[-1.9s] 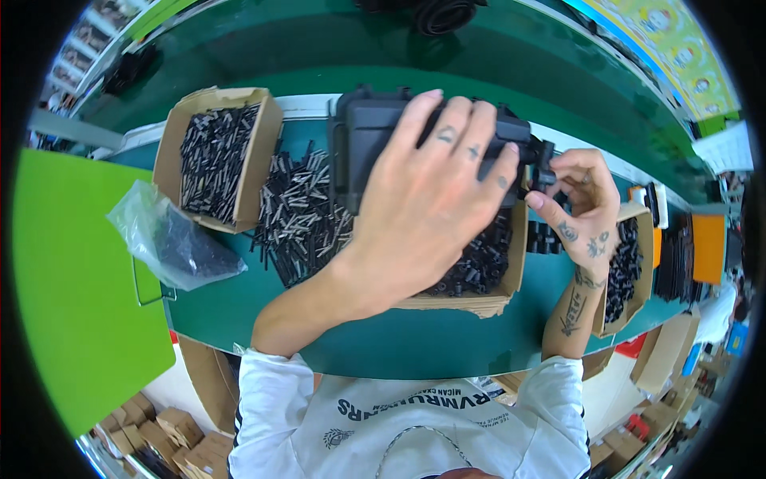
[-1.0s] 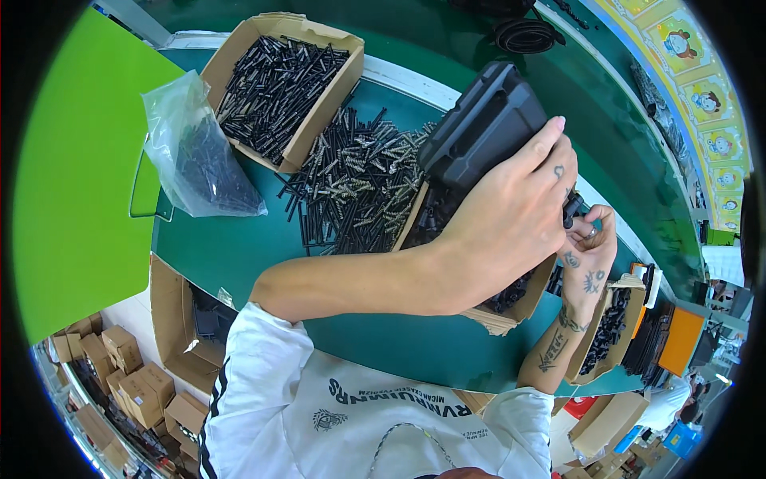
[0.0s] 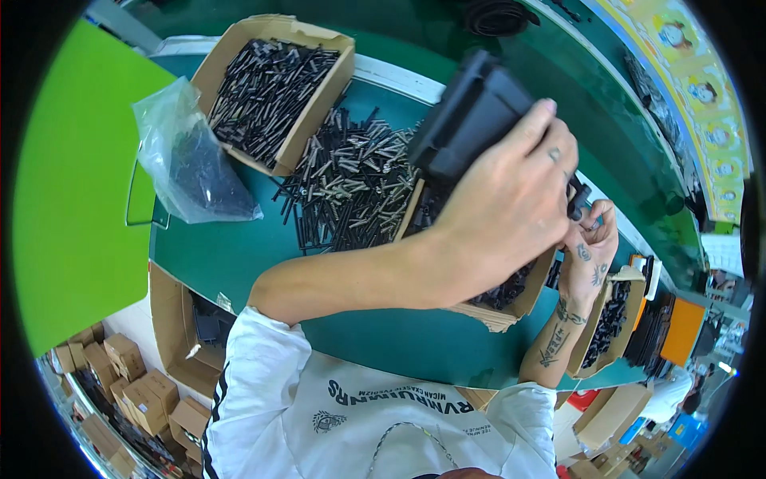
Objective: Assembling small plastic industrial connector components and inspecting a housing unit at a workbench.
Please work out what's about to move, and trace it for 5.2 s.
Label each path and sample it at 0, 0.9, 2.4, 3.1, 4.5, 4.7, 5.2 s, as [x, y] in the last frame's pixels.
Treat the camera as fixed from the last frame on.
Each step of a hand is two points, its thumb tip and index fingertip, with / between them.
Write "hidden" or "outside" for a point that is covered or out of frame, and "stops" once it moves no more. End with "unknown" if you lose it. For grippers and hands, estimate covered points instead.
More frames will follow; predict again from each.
black HME plastic housing: [481, 126] [589, 238] [548, 165] [539, 133] [606, 244] [600, 241] [595, 231]
black T-shaped hinge connector: [579, 199] [621, 194] [483, 68] [447, 76] [664, 171] [656, 169] [652, 169]
left hand: [536, 195]/[542, 171] [520, 301]/[601, 221] [527, 50]/[554, 111] [516, 59]/[533, 104] [569, 290]/[615, 254] [566, 293]/[611, 249] [561, 317]/[611, 238]
right hand: [558, 217]/[592, 213] [562, 325]/[652, 233] [596, 279]/[623, 256] [417, 340]/[394, 309] [627, 263]/[590, 202] [624, 253]/[585, 200] [622, 247]/[580, 198]

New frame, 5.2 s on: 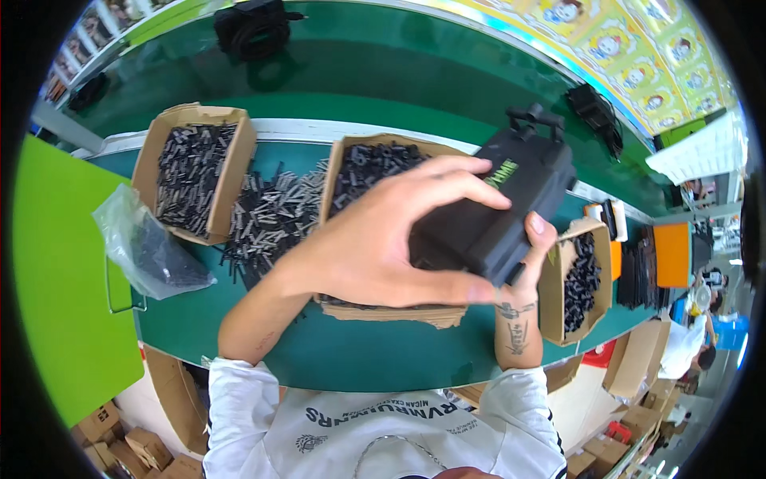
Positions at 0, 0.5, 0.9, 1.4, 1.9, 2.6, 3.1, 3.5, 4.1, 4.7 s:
black HME plastic housing: [493, 204] [535, 196] [416, 216] [371, 161] hidden hidden hidden hidden hidden hidden
black T-shaped hinge connector: [535, 117] [618, 153] [521, 186] [475, 130] hidden hidden hidden hidden hidden hidden
left hand: [472, 299]/[502, 205] [474, 266]/[470, 160] [343, 281]/[345, 192] [282, 214]/[248, 150] [328, 240]/[325, 227] [321, 227]/[318, 224] [375, 273]/[391, 246] [371, 260]/[381, 245] [383, 247]/[391, 231] [408, 223]/[423, 217]
right hand: [531, 208]/[484, 176] [559, 246]/[540, 201] [584, 250]/[520, 169] [468, 125]/[449, 120] [434, 10]/outside [560, 179]/[556, 174] [563, 284]/[566, 272] [572, 276]/[572, 269] [562, 265]/[557, 260] [577, 271]/[579, 265]

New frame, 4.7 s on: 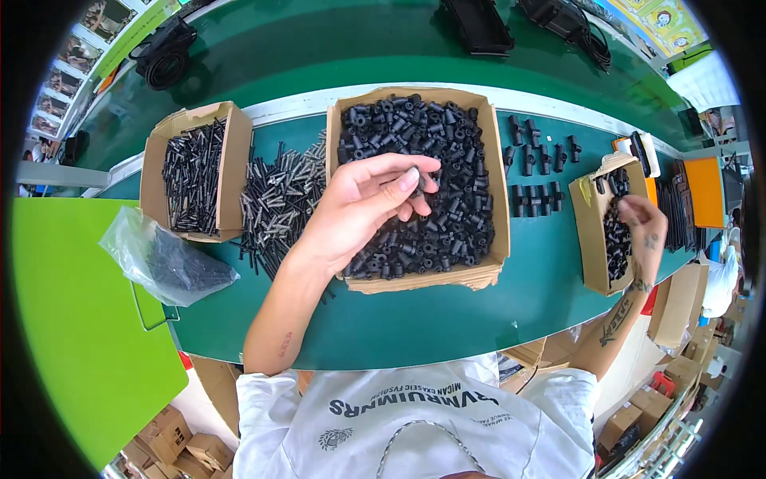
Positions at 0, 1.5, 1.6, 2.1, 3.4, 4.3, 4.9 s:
black T-shaped hinge connector: hidden [392, 129] [392, 129] [421, 155] [438, 180] [441, 196] [479, 219]
small black plastic plug: hidden [389, 198] [391, 198] hidden [463, 179] [467, 207] [497, 241]
left hand: [422, 178]/[439, 170] [369, 143]/[408, 141] [367, 142]/[409, 140] [403, 174]/[410, 141] [417, 198]/[421, 170] [427, 199]/[424, 195] [458, 219]/[451, 209]
right hand: [616, 213]/[618, 207] [408, 212]/[412, 188] [403, 210]/[406, 188] [395, 219]/[396, 201] [450, 195]/[461, 162] [474, 240]/[466, 154] [504, 254]/[475, 187]

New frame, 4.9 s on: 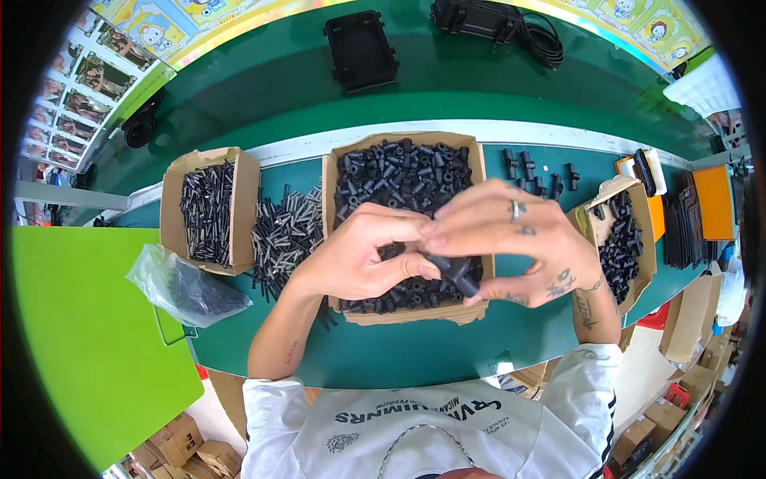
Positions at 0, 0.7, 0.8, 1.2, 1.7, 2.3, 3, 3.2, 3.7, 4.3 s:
black HME plastic housing: [360, 50] [322, 54] [328, 53] [397, 140] [427, 254] [397, 244] stops
black T-shaped hinge connector: [452, 268] [501, 320] [519, 317] [523, 300] [511, 256] [502, 231] stops
left hand: [435, 266]/[430, 256] [301, 67]/[289, 73] [312, 54]/[313, 60] [330, 185]/[358, 142] [424, 308]/[442, 239] [424, 296]/[449, 233] [425, 295]/[448, 234] unknown
right hand: [477, 298]/[438, 248] [487, 351]/[520, 279] [502, 347]/[538, 281] [509, 342]/[547, 263] [499, 298]/[514, 255] [504, 273]/[502, 227] [508, 277]/[508, 228] [504, 278]/[505, 230] [497, 248]/[498, 230] [499, 243]/[501, 229]

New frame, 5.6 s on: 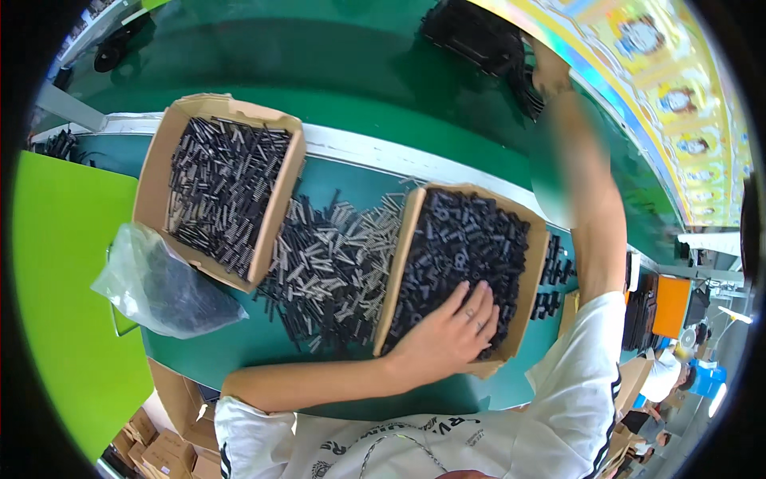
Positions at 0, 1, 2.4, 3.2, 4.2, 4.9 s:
thin black pin with spring: hidden hidden [341, 194] [379, 174] [396, 173] [359, 207]
left hand: [477, 341]/[490, 308] [478, 335]/[490, 303] [337, 208]/[334, 195] [365, 186]/[366, 176] [340, 183]/[339, 171] [371, 211]/[373, 191]
right hand: [533, 32]/[539, 26] [472, 77]/[477, 57] [360, 185]/[352, 180] [400, 181]/[392, 171] [430, 176]/[424, 167] [387, 220]/[382, 204]

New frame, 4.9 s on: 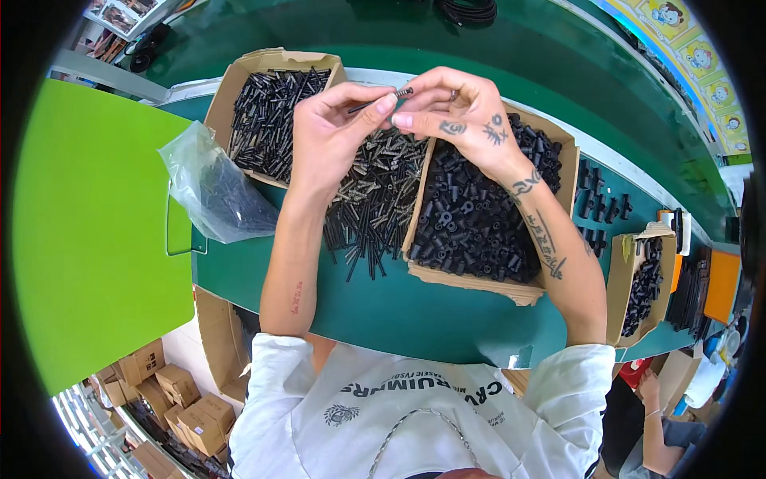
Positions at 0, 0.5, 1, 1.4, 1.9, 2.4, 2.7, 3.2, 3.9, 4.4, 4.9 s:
thin black pin with spring: [381, 101] [349, 86] hidden hidden hidden hidden hidden hidden hidden hidden hidden
thin black pin: hidden hidden hidden hidden hidden [401, 83] [405, 82] [404, 87] [406, 97] [400, 97] [384, 105]
small metal spring: hidden hidden hidden hidden hidden [425, 57] [426, 54] [423, 62] [413, 85] [414, 77] hidden
left hand: [390, 102]/[393, 91] [353, 84]/[360, 81] [283, 139]/[270, 139] [359, 114]/[354, 110] [383, 122]/[380, 120] [390, 102]/[392, 96] [392, 100]/[394, 98] [390, 103]/[391, 100] [407, 108]/[402, 92] [385, 117]/[381, 121] [375, 106]/[372, 95]
right hand: [402, 106]/[401, 100] [399, 95]/[394, 107] [424, 124]/[418, 119] [424, 130]/[422, 127] [427, 131]/[423, 127] [419, 68]/[418, 53] [421, 62]/[419, 45] [421, 69]/[419, 52] [415, 79]/[411, 71] [409, 81]/[411, 79] [389, 92]/[391, 89]

